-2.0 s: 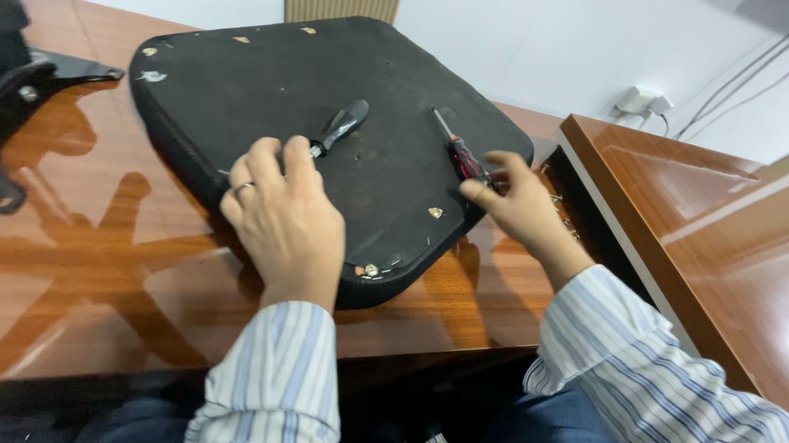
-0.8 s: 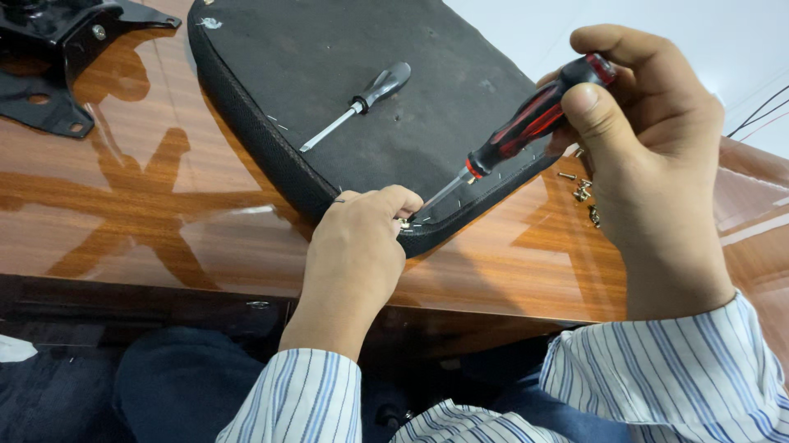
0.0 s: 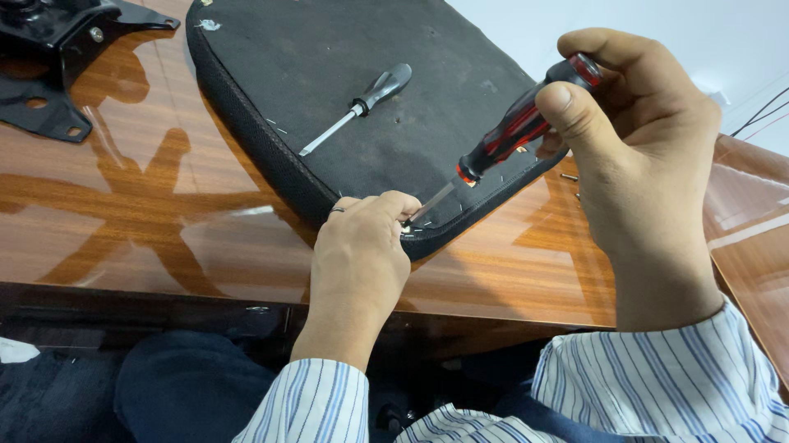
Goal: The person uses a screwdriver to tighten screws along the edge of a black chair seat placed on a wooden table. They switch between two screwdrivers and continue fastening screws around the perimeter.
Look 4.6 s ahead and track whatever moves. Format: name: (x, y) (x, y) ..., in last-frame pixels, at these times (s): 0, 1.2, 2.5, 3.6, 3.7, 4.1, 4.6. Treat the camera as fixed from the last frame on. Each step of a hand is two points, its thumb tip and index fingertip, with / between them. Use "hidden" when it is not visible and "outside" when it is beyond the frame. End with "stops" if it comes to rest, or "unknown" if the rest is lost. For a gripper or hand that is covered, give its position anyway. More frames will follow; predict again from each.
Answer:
red and black screwdriver: (505, 138) (479, 126) (501, 139) (505, 128) (504, 129) (512, 115) (510, 151)
left hand: (400, 214)/(414, 209) (463, 178)/(461, 143) (482, 185)/(483, 150) (485, 179)/(483, 135) (484, 174)/(478, 135) (476, 173)/(479, 121) (489, 202)/(489, 169)
right hand: (542, 92)/(562, 46) (558, 88)/(542, 55) (589, 71)/(572, 63) (603, 77)/(578, 52) (609, 82)/(582, 55) (608, 55)/(594, 43) (624, 86)/(581, 92)

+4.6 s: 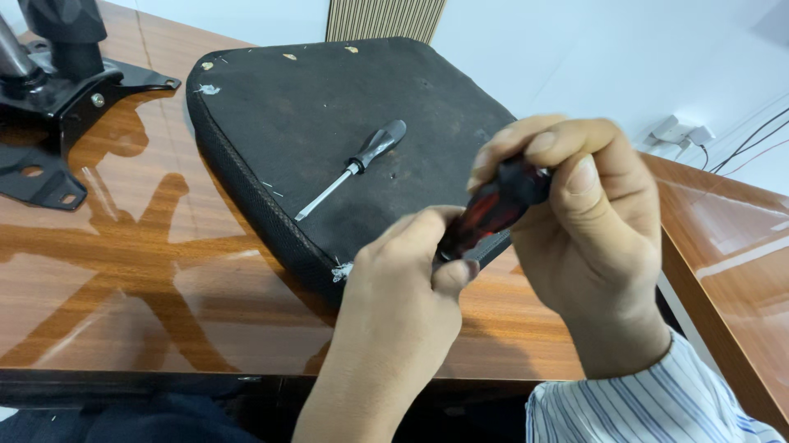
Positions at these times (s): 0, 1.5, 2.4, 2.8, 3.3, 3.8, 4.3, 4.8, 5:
red and black screwdriver: (483, 214) (481, 209) (480, 211) (480, 198) (473, 201) (472, 203) (479, 208) (477, 216) (479, 206)
left hand: (469, 257)/(467, 225) (466, 255)/(457, 209) (464, 248)/(452, 228) (459, 244)/(446, 222) (465, 236)/(453, 220) (458, 244)/(437, 217) (440, 245)/(439, 235) (418, 258)/(424, 252) (415, 255)/(425, 244)
right hand: (578, 164)/(541, 168) (573, 158)/(536, 157) (570, 151)/(520, 148) (568, 153)/(533, 134) (548, 177)/(525, 125) (560, 177)/(545, 126) (564, 184)/(535, 148) (538, 221)/(540, 155) (541, 211)/(561, 157)

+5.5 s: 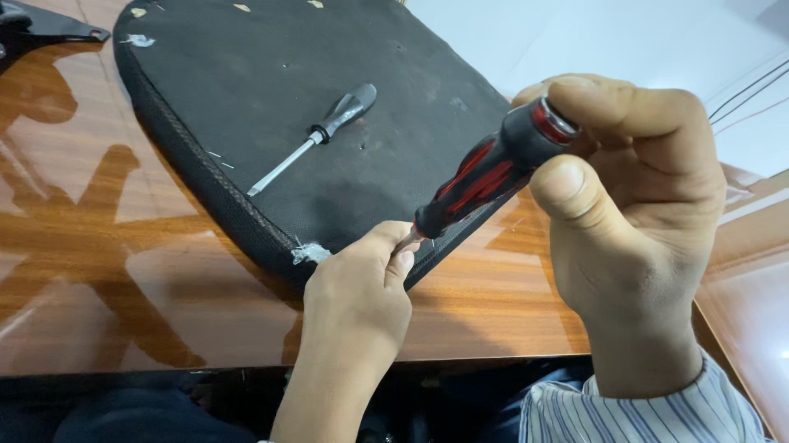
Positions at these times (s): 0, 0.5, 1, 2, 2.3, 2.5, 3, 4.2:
red and black screwdriver: (475, 182) (495, 165) (483, 176) (479, 194) (467, 194) (477, 197) (474, 191) (462, 186)
left hand: (408, 242)/(413, 234) (410, 246)/(413, 225) (514, 230)/(449, 159) (467, 233)/(445, 193) (464, 225)/(462, 184) (471, 229)/(445, 191) (478, 238)/(420, 211) (463, 240)/(410, 231)
right hand: (555, 175)/(574, 123) (579, 161)/(597, 115) (585, 163)/(588, 128) (565, 184)/(573, 130) (569, 180)/(553, 135) (558, 176)/(554, 130) (546, 182)/(564, 123) (539, 193)/(554, 125)

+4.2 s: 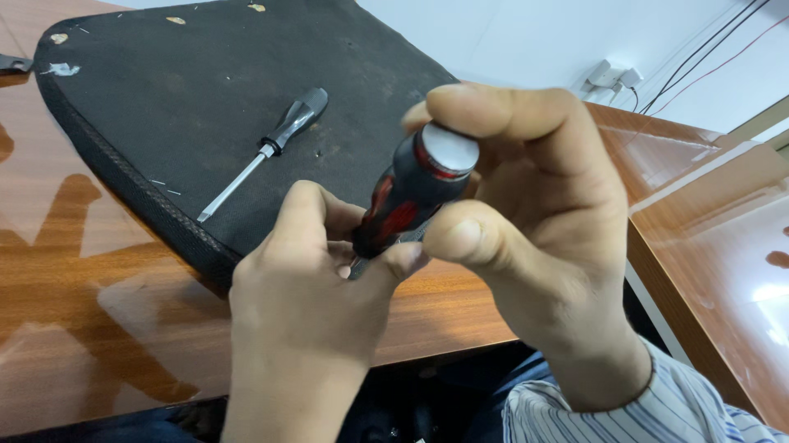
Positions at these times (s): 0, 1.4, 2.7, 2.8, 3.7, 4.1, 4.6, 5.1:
red and black screwdriver: (394, 207) (410, 186) (407, 204) (410, 200) (411, 196) (396, 221) (396, 216) (409, 210)
left hand: (413, 255)/(358, 253) (392, 252)/(358, 240) (411, 242)/(366, 237) (413, 235)/(377, 210) (368, 256)/(361, 256) (372, 259)/(369, 261) (364, 259)/(367, 258) (360, 258)/(366, 256)
right hand: (452, 220)/(466, 140) (475, 136)/(457, 79) (439, 164)/(442, 107) (450, 140)/(439, 89) (517, 131)/(491, 109) (514, 187)/(477, 149) (492, 169)/(472, 113) (480, 163)/(478, 124)

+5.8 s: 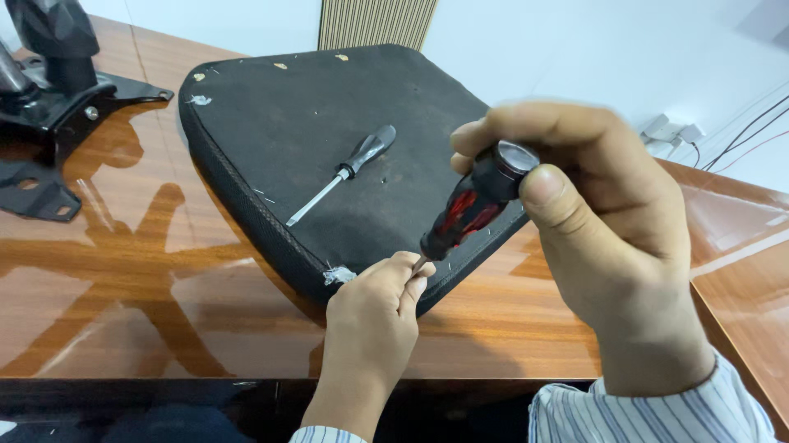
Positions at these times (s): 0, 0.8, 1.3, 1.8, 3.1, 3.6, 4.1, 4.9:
red and black screwdriver: (466, 212) (478, 213) (473, 212) (473, 216) (476, 217) (473, 194) (468, 207) (470, 221)
right hand: (540, 182)/(509, 146) (527, 184)/(523, 152) (532, 185)/(520, 162) (521, 184)/(527, 167) (576, 185)/(543, 162) (554, 154)/(525, 125) (556, 166)/(514, 140) (519, 215)/(531, 167)

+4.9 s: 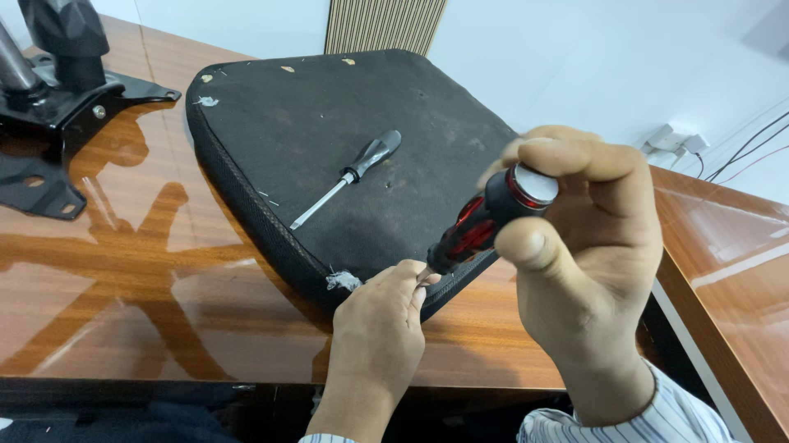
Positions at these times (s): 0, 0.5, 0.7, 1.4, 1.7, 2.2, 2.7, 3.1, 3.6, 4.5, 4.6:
red and black screwdriver: (475, 226) (470, 222) (479, 212) (467, 207) (473, 214) (471, 217) (457, 218) (463, 216) (469, 224) (487, 229) (491, 241)
left hand: (421, 280)/(427, 273) (422, 282)/(429, 277) (423, 279)/(429, 273) (418, 275)/(426, 267) (426, 266)/(427, 225) (434, 256)/(430, 246) (441, 261)/(427, 242) (440, 267)/(429, 254) (417, 274)/(419, 264) (429, 273)/(421, 287) (434, 283)/(413, 281)
right hand: (524, 221)/(536, 174) (512, 225)/(525, 175) (538, 180)/(539, 149) (529, 177)/(524, 141) (522, 182)/(528, 151) (512, 184)/(522, 162) (483, 188)/(501, 151) (487, 190)/(501, 136) (513, 219)/(516, 140) (509, 237)/(516, 173) (510, 222)/(513, 193)

